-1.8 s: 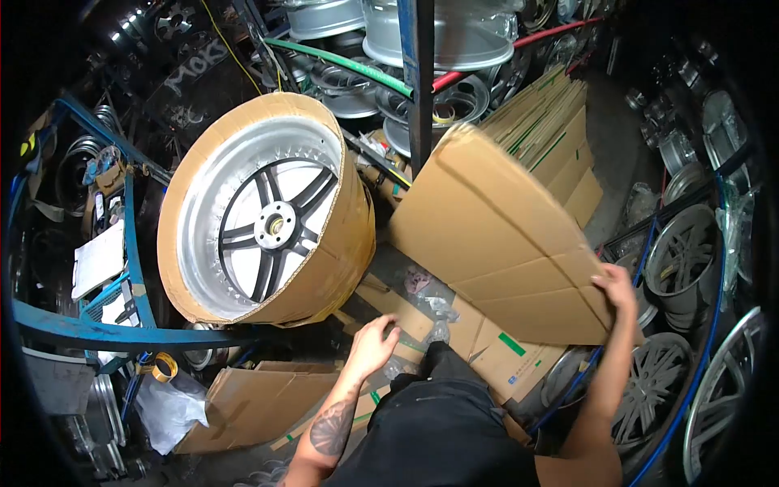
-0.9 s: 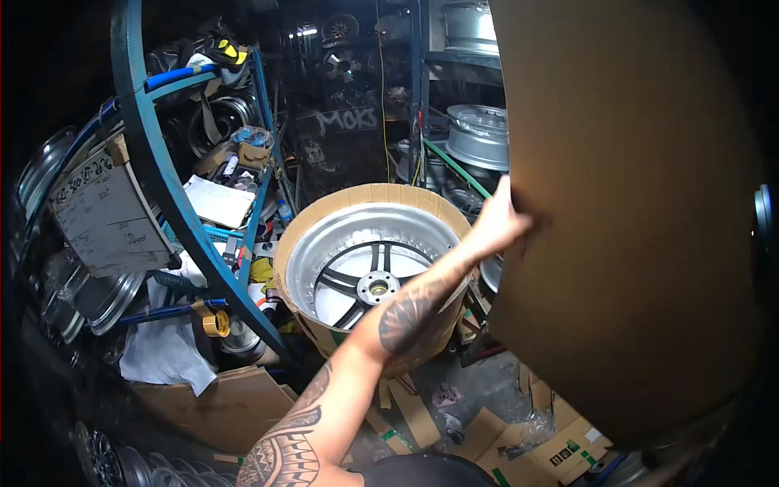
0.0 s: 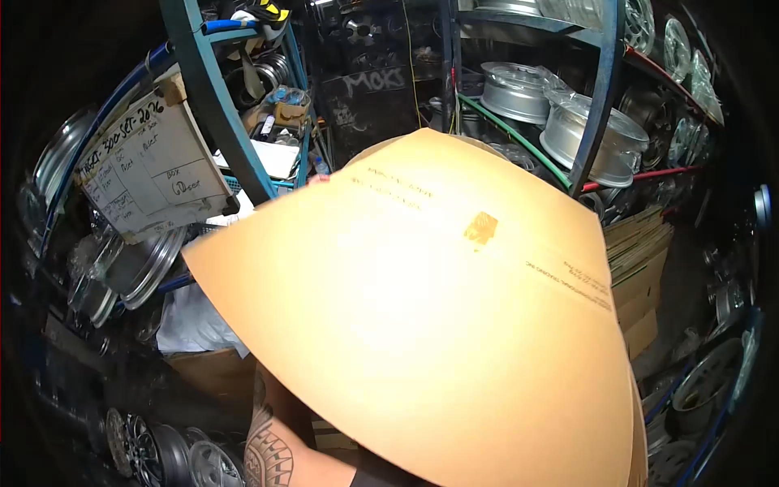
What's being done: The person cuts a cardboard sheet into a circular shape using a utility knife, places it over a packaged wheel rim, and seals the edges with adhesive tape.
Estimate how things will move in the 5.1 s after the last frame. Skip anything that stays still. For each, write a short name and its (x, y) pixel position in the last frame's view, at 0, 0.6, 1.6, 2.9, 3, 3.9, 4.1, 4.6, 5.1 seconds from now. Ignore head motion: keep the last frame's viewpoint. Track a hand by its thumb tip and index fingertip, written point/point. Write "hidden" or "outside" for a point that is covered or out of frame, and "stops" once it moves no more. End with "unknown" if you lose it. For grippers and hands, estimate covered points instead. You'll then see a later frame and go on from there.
large brown printed cardboard sheet: (444, 304) (465, 327) (454, 295) (474, 269) (475, 257) (459, 198) (459, 216) (462, 207) (457, 199)
left hand: (339, 152)/(340, 144) (272, 281)/(274, 258) (275, 285)/(297, 279) (311, 265)/(317, 257) (302, 264)/(307, 253) (322, 223)/(323, 228) (319, 230)/(321, 238) (327, 223)/(330, 225) (346, 212)/(337, 210)
right hand: (678, 290)/(666, 283) (673, 374)/(660, 367) (639, 263)/(623, 266) (615, 244)/(620, 228) (628, 239)/(637, 222) (537, 146)/(534, 135) (540, 166)/(539, 155) (522, 167)/(524, 158) (510, 165)/(517, 154)

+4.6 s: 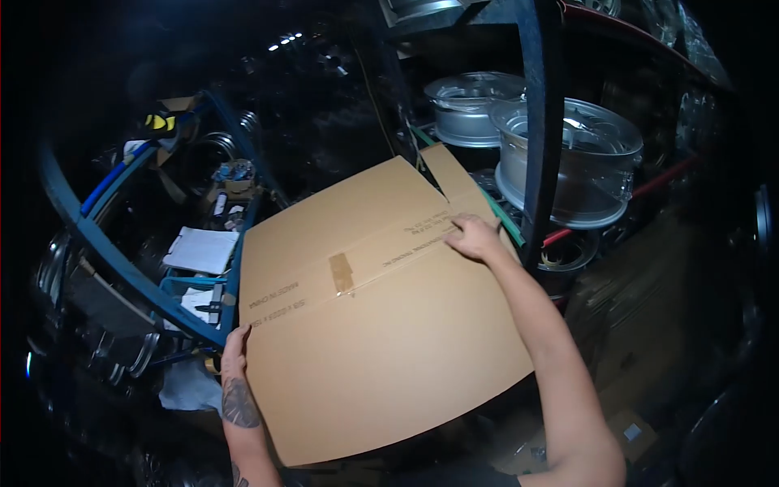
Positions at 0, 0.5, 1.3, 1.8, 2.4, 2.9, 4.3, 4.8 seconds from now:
large brown printed cardboard sheet: (371, 298) (367, 291) (353, 285) (357, 289) (346, 290) (354, 291) (369, 286) (357, 282)
left hand: (247, 323)/(254, 322) (257, 316)/(255, 310) (266, 292)/(252, 298) (267, 291)/(255, 301) (268, 291)/(257, 302) (264, 290)/(254, 301) (226, 281)/(217, 279) (216, 289)/(212, 288)
right hand: (445, 236)/(455, 216) (432, 233)/(451, 209) (431, 233)/(445, 206) (430, 236)/(438, 240) (431, 233)/(434, 242) (481, 226)/(490, 222) (444, 234)/(459, 229) (436, 274)/(435, 254)

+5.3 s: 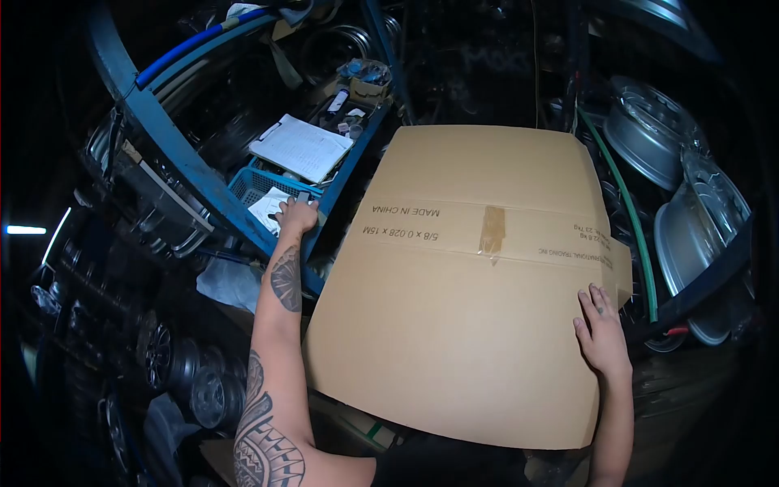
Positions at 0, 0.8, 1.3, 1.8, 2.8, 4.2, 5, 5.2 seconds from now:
large brown printed cardboard sheet: (469, 268) (482, 269) (480, 269) (509, 270) (503, 249) (512, 275) (520, 294) (519, 294)
red and black utility knife: hidden (312, 207) (307, 164) (572, 235) (579, 138) (604, 211) (583, 477) outside
left hand: (316, 204)/(304, 206) (318, 210)/(311, 212) (317, 173)/(308, 175) (577, 247)/(570, 245) (558, 240)/(554, 213) (562, 241)/(555, 218) stops
right hand: (580, 322)/(586, 294) (580, 323)/(586, 294) (576, 323)/(582, 293) (575, 261)/(579, 237) (579, 140)/(583, 136) (609, 216)/(606, 210) outside outside

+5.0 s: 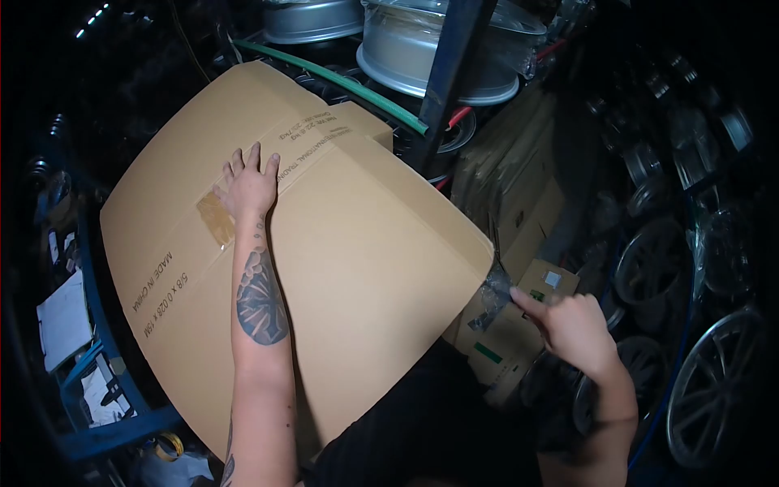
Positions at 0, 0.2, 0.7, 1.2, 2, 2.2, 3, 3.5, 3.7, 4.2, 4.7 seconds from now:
large brown printed cardboard sheet: (280, 237) (279, 238) (266, 233) (267, 223) (238, 230) (241, 230) (253, 230) (268, 239) (268, 247) (279, 244) (271, 244)
red and black utility knife: (514, 295) (540, 329) (433, 213) (331, 126) (241, 61) (239, 59) (264, 76) (317, 111) (363, 148) (476, 243) (560, 323)
left hand: (276, 157)/(254, 147) (272, 155)/(251, 144) (289, 163)/(266, 150) (299, 159)/(271, 147) (295, 165)/(267, 147) unknown
right hand: (540, 326)/(526, 308) (560, 340)/(550, 321) (442, 228)/(436, 211) (350, 140)/(339, 115) (238, 62)/(238, 55) (238, 64)/(238, 59) (266, 77)/(266, 74) (324, 113)/(310, 106) (373, 152)/(361, 141) (494, 252)/(475, 232) (577, 331)/(580, 320)

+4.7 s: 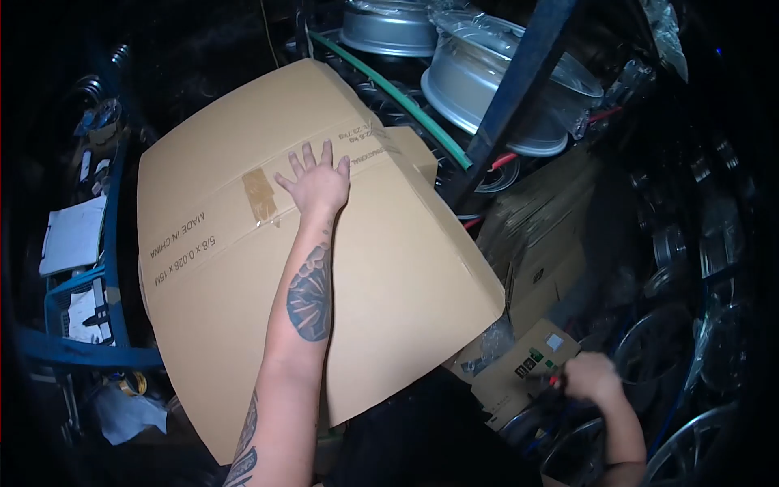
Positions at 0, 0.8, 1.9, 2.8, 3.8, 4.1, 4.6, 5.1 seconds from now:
large brown printed cardboard sheet: (298, 231) (273, 209) (272, 212) hidden (278, 231) (277, 228) (258, 244) (253, 265)
red and black utility knife: (551, 379) (332, 63) (332, 73) (488, 284) (449, 184) (373, 127) (370, 132) (398, 165)
right hand: (566, 390)/(572, 380) (333, 62)/(334, 58) (336, 69)/(338, 74) (505, 292)/(490, 283) (445, 177)/(448, 197) (369, 135)/(379, 139) (362, 140)/(366, 139) (383, 182)/(382, 174)

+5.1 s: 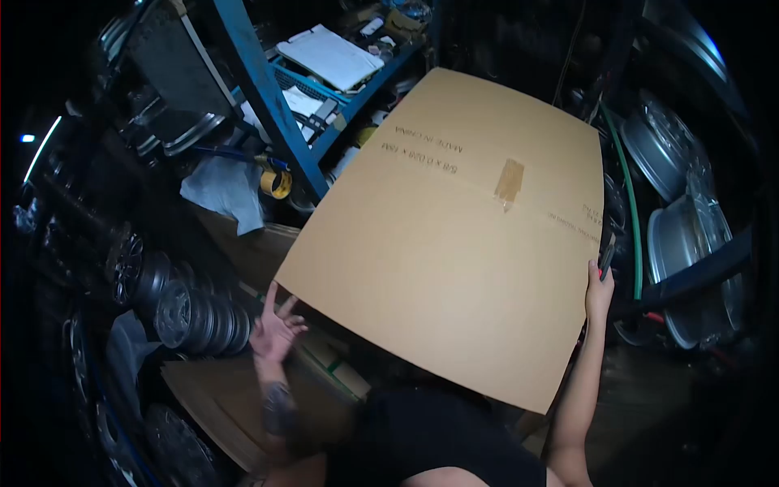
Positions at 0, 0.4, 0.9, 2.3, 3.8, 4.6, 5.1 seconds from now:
large brown printed cardboard sheet: (463, 219) (451, 227) (444, 226) (491, 208) (459, 182) (477, 254) (482, 249)
red and black utility knife: (606, 259) (602, 283) (581, 339) hidden (363, 395) (482, 455) outside
left hand: (255, 321)/(277, 283) (346, 310)/(336, 293) (366, 325)/(372, 303) (323, 226)/(328, 188) (473, 74)/(457, 76) (453, 100)/(441, 96) (493, 108)/(486, 97)
right hand: (591, 260)/(591, 255) (585, 277)/(590, 269) (567, 331)/(581, 318) (555, 363)/(571, 354) (402, 380)/(400, 365) (471, 443)/(496, 437) (456, 472)/(469, 460)

